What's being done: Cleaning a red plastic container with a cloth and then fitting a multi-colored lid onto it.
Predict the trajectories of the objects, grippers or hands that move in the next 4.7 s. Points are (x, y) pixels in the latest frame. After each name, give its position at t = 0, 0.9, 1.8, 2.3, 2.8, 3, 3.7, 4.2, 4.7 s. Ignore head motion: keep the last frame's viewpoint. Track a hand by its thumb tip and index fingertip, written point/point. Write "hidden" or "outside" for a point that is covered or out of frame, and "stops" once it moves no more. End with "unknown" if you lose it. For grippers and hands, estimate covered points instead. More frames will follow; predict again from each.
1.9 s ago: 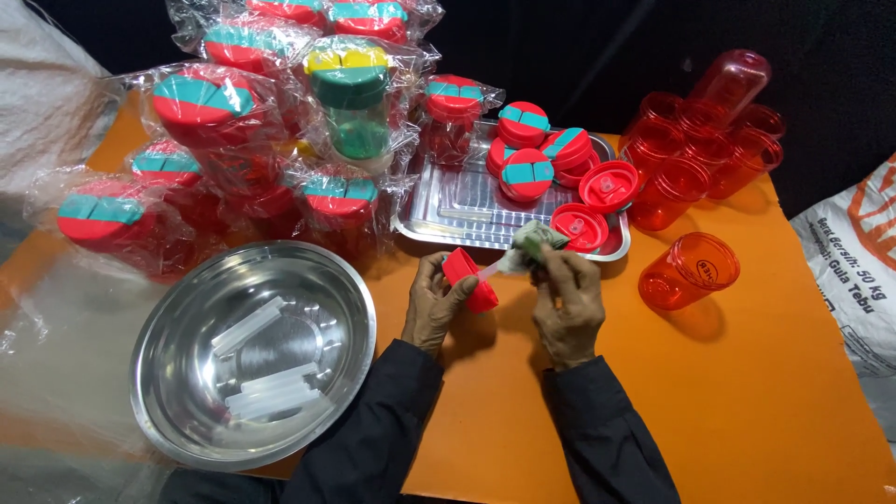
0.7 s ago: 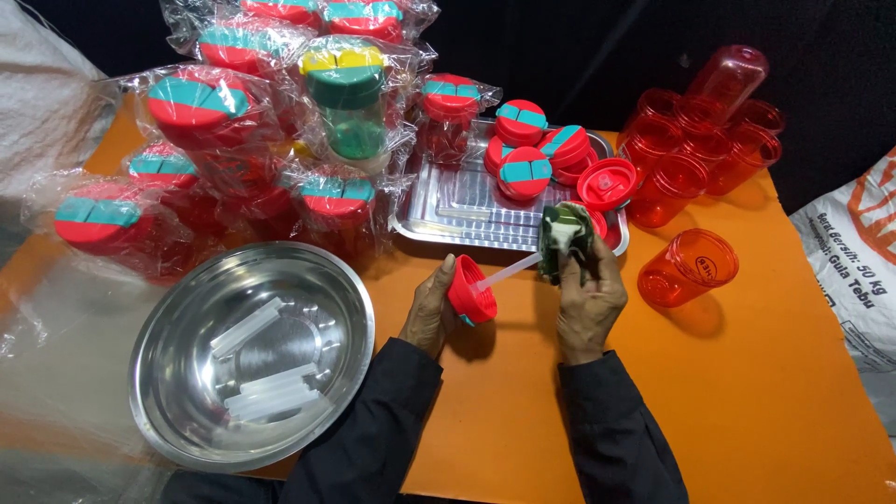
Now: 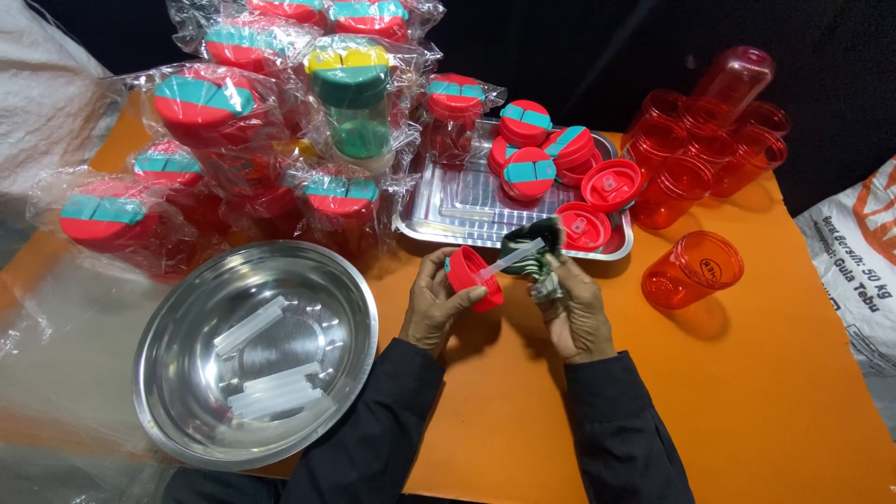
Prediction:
red and teal lid with straw: (473, 279) (472, 290) (478, 279) (466, 277) (459, 276) (460, 277) (443, 274) (426, 268) (456, 246)
green and white patterned cloth: (535, 256) (501, 278) (528, 267) (516, 285) (604, 343) (655, 358) stops
translucent red plastic container: (692, 270) (692, 270) (692, 270) (692, 270) (692, 270) (692, 270) (648, 280) (511, 290) (497, 292)
left hand: (483, 288)/(455, 248) (456, 258)/(482, 262) (479, 280)/(463, 252) (446, 253)/(464, 253) (430, 250)/(453, 256) (432, 250)/(453, 257) (413, 251)/(439, 254) (393, 257)/(410, 238) (482, 257)/(449, 204)
right hand: (544, 260)/(540, 252) (513, 280)/(509, 274) (530, 263)/(524, 252) (516, 280)/(510, 277) (602, 328)/(610, 338) (670, 331)/(695, 334) (617, 301)/(680, 243) (485, 319)/(532, 250) (467, 325)/(518, 250)

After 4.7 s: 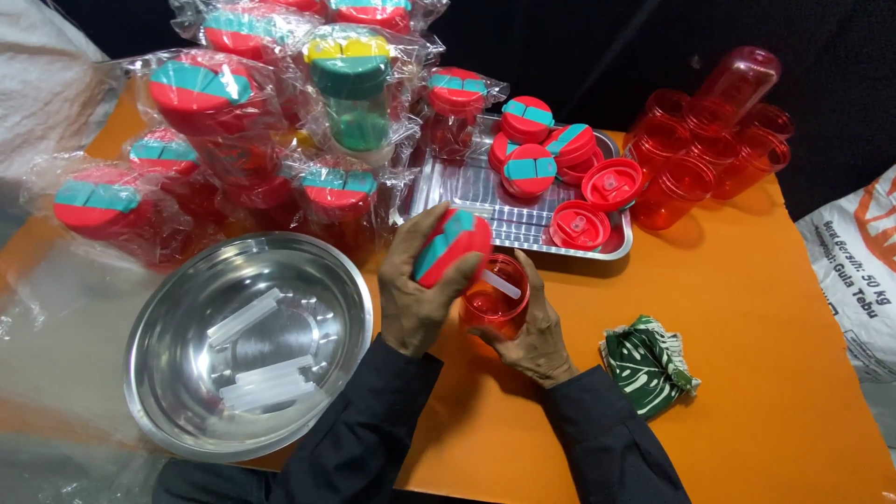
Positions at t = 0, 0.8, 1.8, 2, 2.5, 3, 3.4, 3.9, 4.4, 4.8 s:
red and teal lid with straw: (452, 249) (505, 270) (497, 273) (495, 274) (487, 281) (490, 273) (485, 279) (485, 275) (488, 284) (491, 276)
translucent red plastic container: (494, 295) (498, 306) (486, 307) (484, 309) (479, 309) (480, 305) (478, 309) (476, 302) (479, 310) (477, 315)
left hand: (478, 261)/(447, 206) (534, 300)/(508, 236) (524, 312)/(475, 251) (519, 314)/(472, 254) (517, 315)/(471, 255) (521, 315)/(473, 256) (520, 316)/(474, 256) (517, 315)/(473, 255) (507, 305)/(470, 254) (500, 290)/(473, 252)
right hand: (462, 328)/(517, 253) (486, 315)/(515, 267) (526, 317)/(515, 261) (562, 277)/(552, 242) (485, 326)/(474, 242) (507, 310)/(471, 236) (488, 325)/(473, 247) (473, 315)/(495, 251) (494, 317)/(467, 247) (473, 301)/(511, 255)

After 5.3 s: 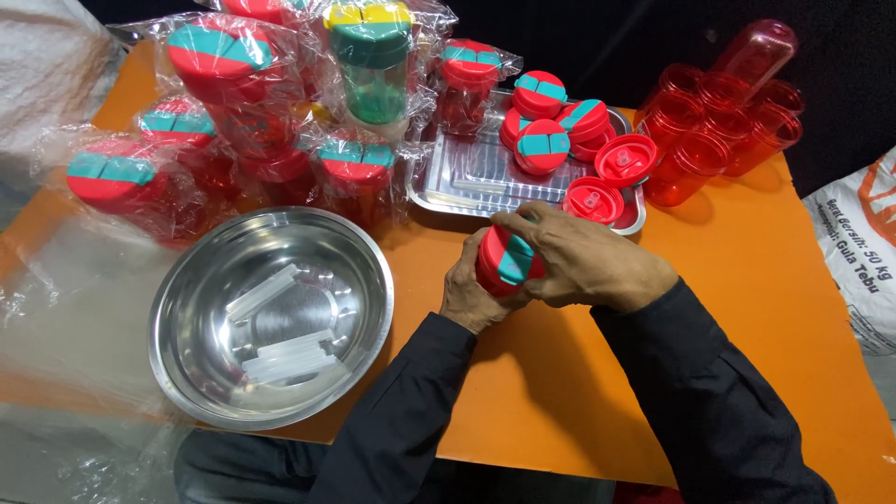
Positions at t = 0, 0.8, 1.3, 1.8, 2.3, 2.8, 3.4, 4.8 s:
red and teal lid with straw: (511, 255) (509, 251) (507, 250) (512, 256) (510, 254) (518, 256) (506, 254) (550, 233)
translucent red plastic container: (497, 284) (494, 283) (489, 275) (492, 281) (495, 283) (498, 284) (497, 280) (539, 265)
left hand: (538, 281)/(493, 231) (537, 288)/(487, 226) (540, 288)/(486, 228) (536, 290)/(486, 227) (538, 290)/(485, 227) (540, 292)/(484, 232) (535, 292)/(486, 238) (515, 280)/(513, 238)
right hand: (525, 290)/(499, 220) (516, 290)/(493, 228) (495, 295)/(506, 209) (502, 303)/(494, 222) (513, 321)/(494, 205) (509, 312)/(497, 219) (505, 300)/(543, 194) (520, 276)/(570, 249)

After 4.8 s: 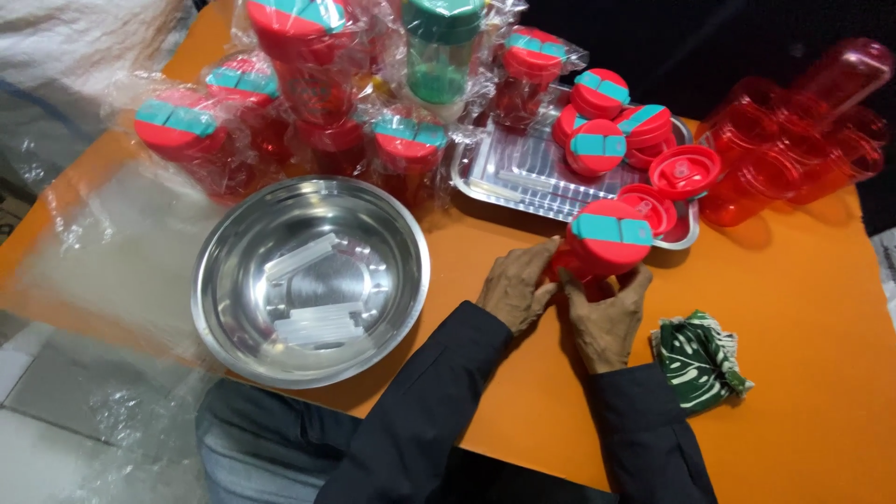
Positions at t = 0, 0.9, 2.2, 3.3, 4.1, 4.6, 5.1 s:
clear plastic bag: hidden hidden (143, 285) (105, 301) (140, 324) (129, 384) (263, 379)
left hand: (553, 279)/(557, 236) (530, 362)/(529, 326) (186, 313)/(169, 302) (121, 369)/(164, 347) (44, 371)/(115, 352) (48, 347)/(97, 316) (57, 347)/(110, 306)
right hand: (561, 276)/(618, 255) (546, 317)/(596, 301) (212, 409)/(165, 365) (204, 398)/(163, 361) (210, 406)/(194, 383) (180, 468)/(178, 456) (408, 371)/(410, 361)

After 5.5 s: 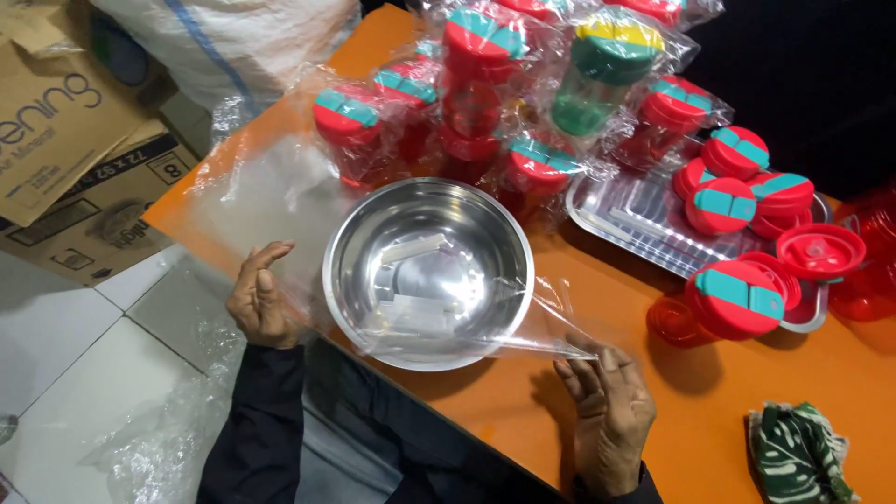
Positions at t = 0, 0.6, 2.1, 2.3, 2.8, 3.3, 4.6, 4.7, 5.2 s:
clear plastic bag: (455, 311) (589, 355) (608, 383) (606, 387) (624, 451) (615, 438) (608, 437) (615, 429) (613, 445)
left hand: (263, 276)/(289, 252) (496, 380)/(490, 272) (498, 323)/(498, 317) (503, 336)/(510, 313) (631, 406)/(626, 378) (603, 380)/(597, 356) (592, 375)/(592, 367) (591, 379)/(595, 362) (602, 416)/(618, 368)
right hand: (606, 355)/(598, 352) (744, 411)/(725, 408) (742, 407)/(729, 404) (741, 410)/(730, 416) (662, 403)/(652, 415) (657, 424)/(653, 425) (668, 398)/(652, 397) (665, 405)/(649, 395) (633, 417)/(619, 403)

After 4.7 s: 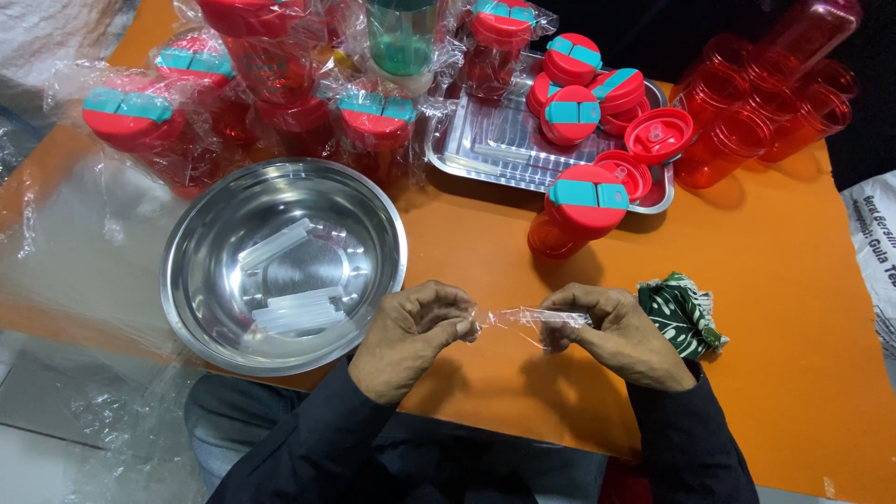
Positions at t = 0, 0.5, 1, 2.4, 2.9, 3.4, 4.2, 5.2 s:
clear plastic bag: (507, 357) (506, 373) (528, 354) (485, 363) (482, 362) (496, 368) (520, 365) (537, 382)
left hand: (472, 319)/(474, 301) (492, 350)/(497, 299) (499, 338)/(486, 276) (512, 394)/(513, 394) (537, 392)/(541, 394) (573, 411)/(570, 419) (579, 420)/(581, 418) (602, 443)/(604, 450)
right hand: (545, 319)/(533, 314) (516, 342)/(502, 332) (523, 311)/(525, 334) (514, 374)/(506, 383) (511, 360)/(517, 372) (510, 360)/(503, 361) (513, 365)/(488, 337) (522, 394)/(483, 362)

